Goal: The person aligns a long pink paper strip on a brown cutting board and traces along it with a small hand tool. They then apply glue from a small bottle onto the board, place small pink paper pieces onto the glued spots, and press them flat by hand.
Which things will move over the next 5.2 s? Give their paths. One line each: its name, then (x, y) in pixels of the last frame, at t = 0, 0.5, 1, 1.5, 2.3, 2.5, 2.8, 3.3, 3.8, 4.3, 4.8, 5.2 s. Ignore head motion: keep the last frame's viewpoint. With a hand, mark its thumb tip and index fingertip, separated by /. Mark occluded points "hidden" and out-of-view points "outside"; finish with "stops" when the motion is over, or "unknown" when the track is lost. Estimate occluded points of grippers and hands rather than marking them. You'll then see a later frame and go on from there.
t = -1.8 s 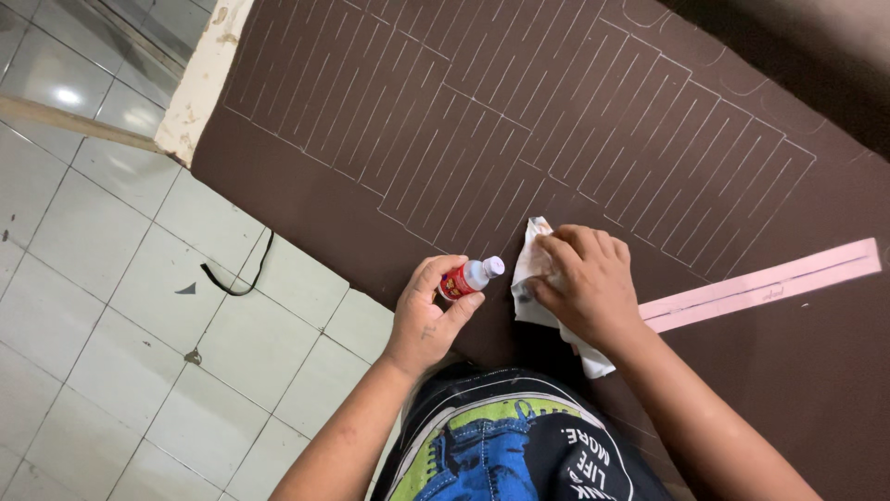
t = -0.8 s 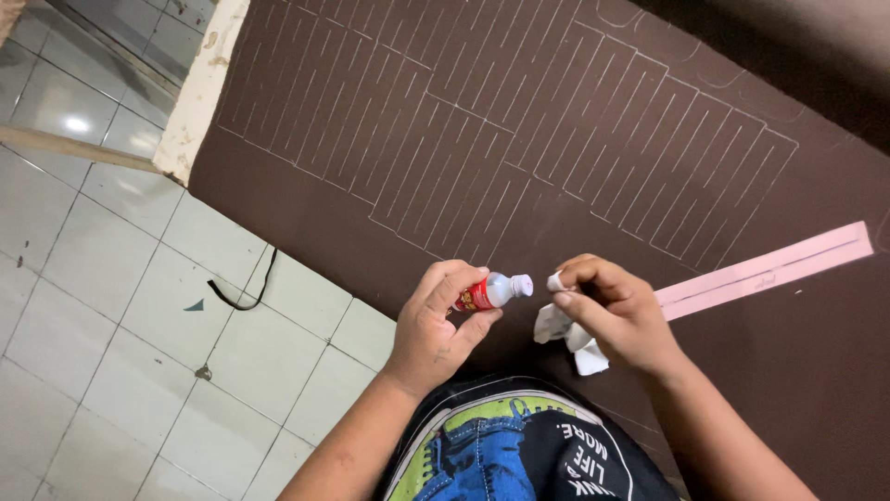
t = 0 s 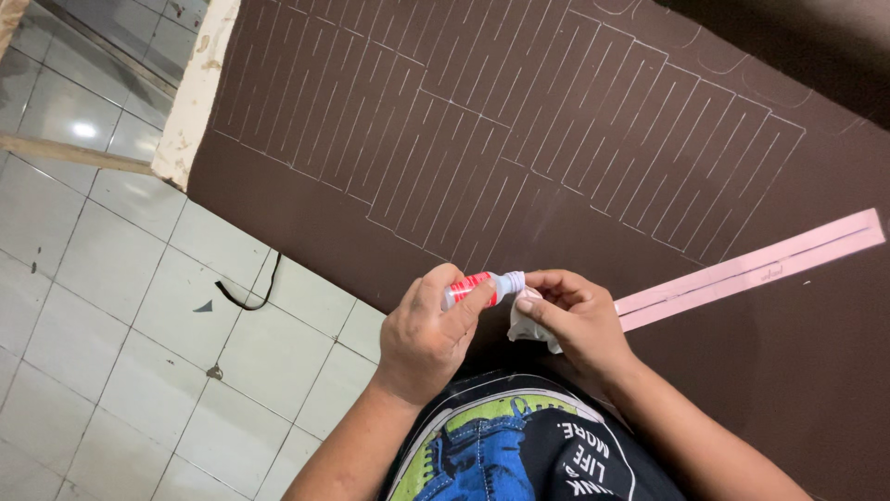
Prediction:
small bottle with red label: (481, 288) (455, 276) (439, 274) (439, 270) (440, 270) (447, 273) (457, 280) (456, 274) (429, 267) stops
white tissue: (531, 321) (581, 305) (589, 295) (599, 319) (609, 309) (601, 316) (543, 317) (538, 323) (570, 290) (584, 315) (573, 315) (597, 313)
left hand: (474, 307)/(491, 280) (465, 296)/(446, 262) (451, 294)/(433, 262) (448, 290)/(432, 259) (452, 290)/(435, 258) (457, 292)/(438, 261) (464, 297)/(449, 265) (452, 290)/(441, 263) (442, 285)/(422, 256) stops
right hand: (528, 299)/(521, 283) (550, 233)/(549, 222) (543, 202)/(543, 196) (505, 301)/(497, 285) (503, 299)/(496, 284) (501, 300)/(493, 290) (512, 271)/(502, 264) (509, 263)/(500, 255) (526, 207)/(523, 198) (520, 216)/(519, 208) (510, 248)/(503, 236) (497, 282)/(489, 263)

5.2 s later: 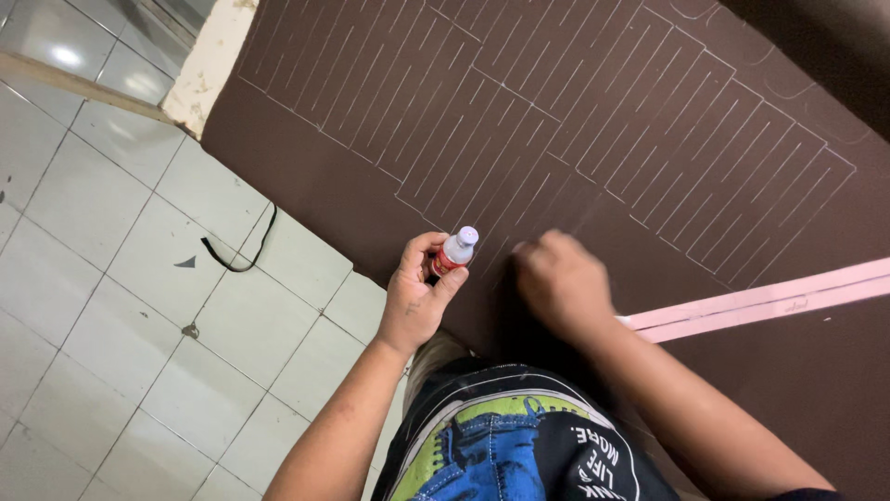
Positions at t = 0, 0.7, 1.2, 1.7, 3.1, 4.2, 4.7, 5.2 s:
small bottle with red label: (455, 250) (457, 252) (478, 265) (446, 250) (441, 245) stops
white tissue: (622, 321) (612, 331) (540, 317) (576, 290) hidden (540, 339) (539, 340) (558, 335)
left hand: (463, 275)/(448, 241) (468, 275)/(452, 240) (480, 283)/(477, 253) (458, 270)/(440, 237) (448, 265)/(434, 233) stops
right hand: (521, 278)/(516, 257) (504, 295)/(499, 284) (525, 265)/(514, 258) (557, 204)/(555, 192) (498, 281)/(491, 265) (480, 271)/(476, 260) (477, 277)/(471, 265) (545, 281)/(528, 264)

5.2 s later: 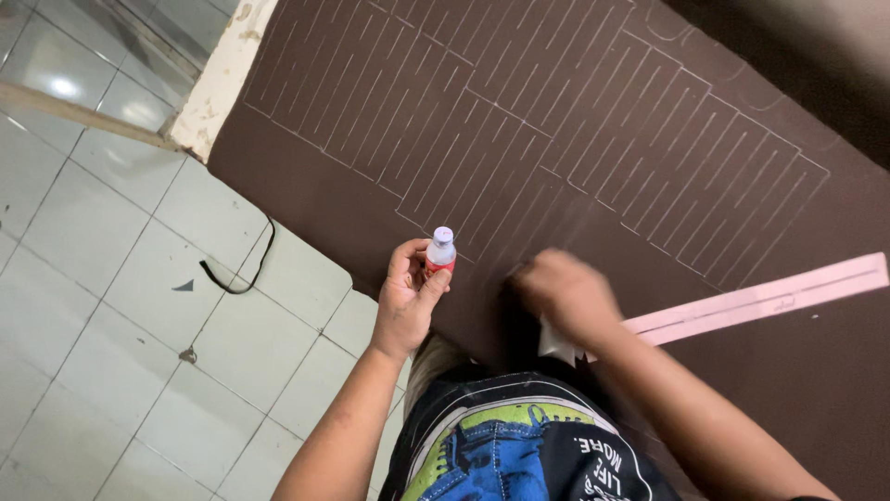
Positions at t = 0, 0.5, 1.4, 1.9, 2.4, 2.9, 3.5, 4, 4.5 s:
small bottle with red label: (439, 253) (439, 246) (412, 271) (299, 223) (178, 101) outside outside stops
white tissue: (558, 342) (624, 311) (431, 254) (264, 168) (124, 61) outside outside outside outside
left hand: (448, 273)/(434, 242) (452, 264)/(438, 230) (403, 302)/(408, 262) (271, 251)/(284, 208) (166, 117)/(145, 84) outside outside outside outside
right hand: (543, 291)/(526, 274) (639, 331)/(656, 295) (447, 284)/(442, 248) (305, 229)/(294, 195) (199, 137)/(203, 75) outside outside (54, 31)/(69, 15) outside

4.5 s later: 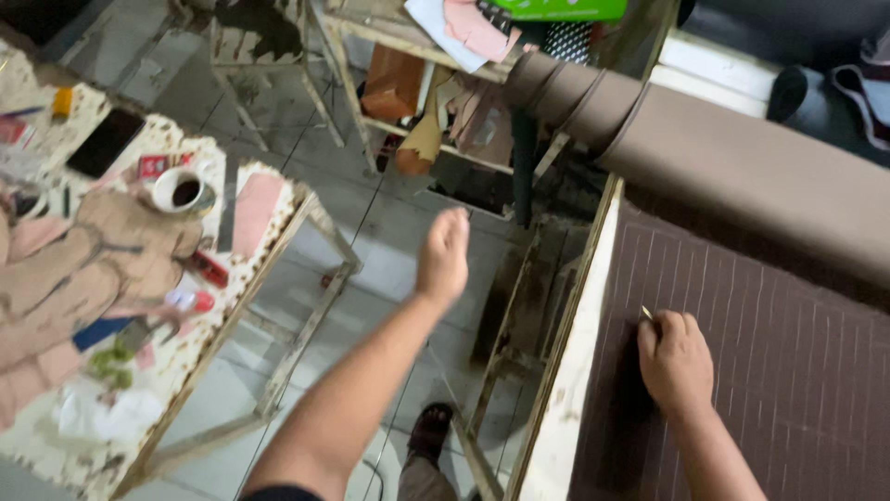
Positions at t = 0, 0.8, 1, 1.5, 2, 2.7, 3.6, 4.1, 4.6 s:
small pink hourglass-shaped paper piece: hidden (518, 36) (507, 32) (533, 308) outside outside outside outside outside
thin gold marking pen: (648, 315) (648, 349) (650, 342) (650, 333) (757, 488) outside outside outside outside
left hand: (470, 200)/(474, 194) outside/(527, 26) (496, 3)/(501, 20) (505, 305)/(505, 294) outside/(642, 481) outside/(657, 475) outside outside/(839, 492) outside/(833, 490)
right hand: (636, 319)/(650, 312) (636, 348)/(657, 336) (637, 341)/(658, 329) (637, 335)/(650, 330) outside outside outside outside outside

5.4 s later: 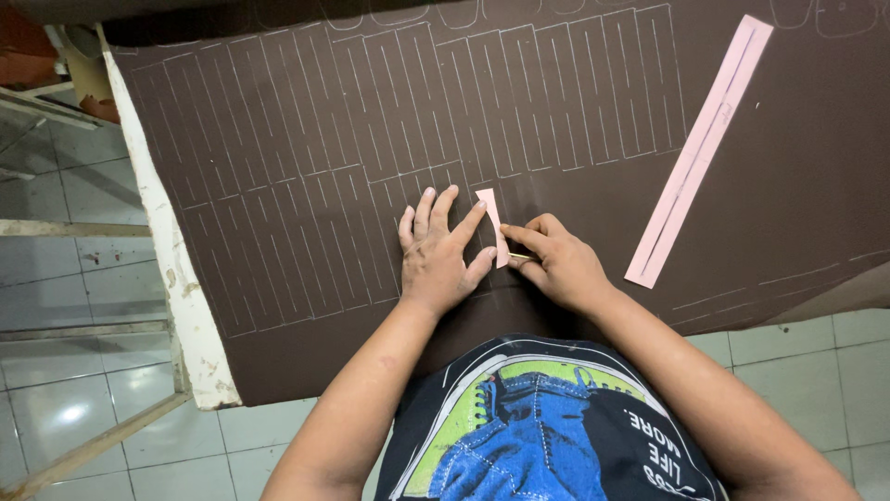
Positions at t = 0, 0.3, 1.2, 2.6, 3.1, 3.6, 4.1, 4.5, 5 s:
thin gold marking pen: (520, 257) (518, 258) (517, 261) (503, 208) (503, 210) (505, 212) (505, 213) (505, 213) (510, 235)
left hand: (494, 255)/(483, 206) (494, 256)/(482, 207) (492, 256)/(488, 213) (501, 273)/(489, 220) (491, 259)/(487, 222) (497, 270)/(486, 221) stops
right hand: (513, 263)/(505, 230) (513, 265)/(505, 231) (512, 267)/(504, 232) (499, 230)/(494, 197) (499, 232)/(493, 199) (501, 235)/(494, 201) (501, 237)/(495, 204) (502, 237)/(497, 203) (513, 253)/(499, 222)

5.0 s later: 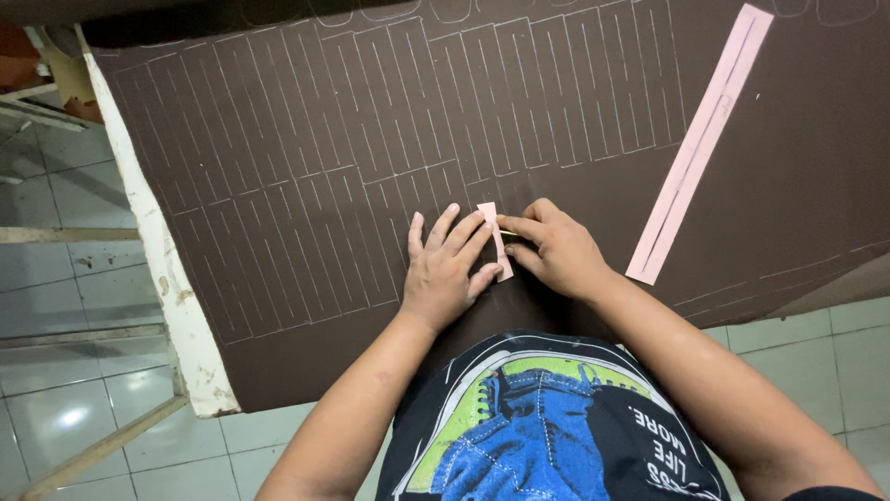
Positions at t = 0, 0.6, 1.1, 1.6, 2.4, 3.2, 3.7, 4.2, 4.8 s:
thin gold marking pen: (509, 232) (504, 198) (503, 204) (509, 246) (510, 284) (507, 274) (493, 219) (497, 220) (538, 227)
left hand: (496, 269)/(490, 223) (499, 269)/(492, 228) (499, 270)/(496, 228) (502, 269)/(496, 229) (500, 268)/(495, 234) (504, 283)/(495, 231) (502, 285)/(485, 204) (500, 286)/(498, 235) (504, 279)/(502, 225)
right hand: (512, 251)/(497, 219) (514, 201)/(508, 191) (512, 210)/(509, 201) (519, 264)/(518, 254) (525, 305)/(516, 292) (519, 277)/(515, 270) (504, 232)/(500, 221) (507, 226)/(504, 218) (542, 236)/(528, 219)

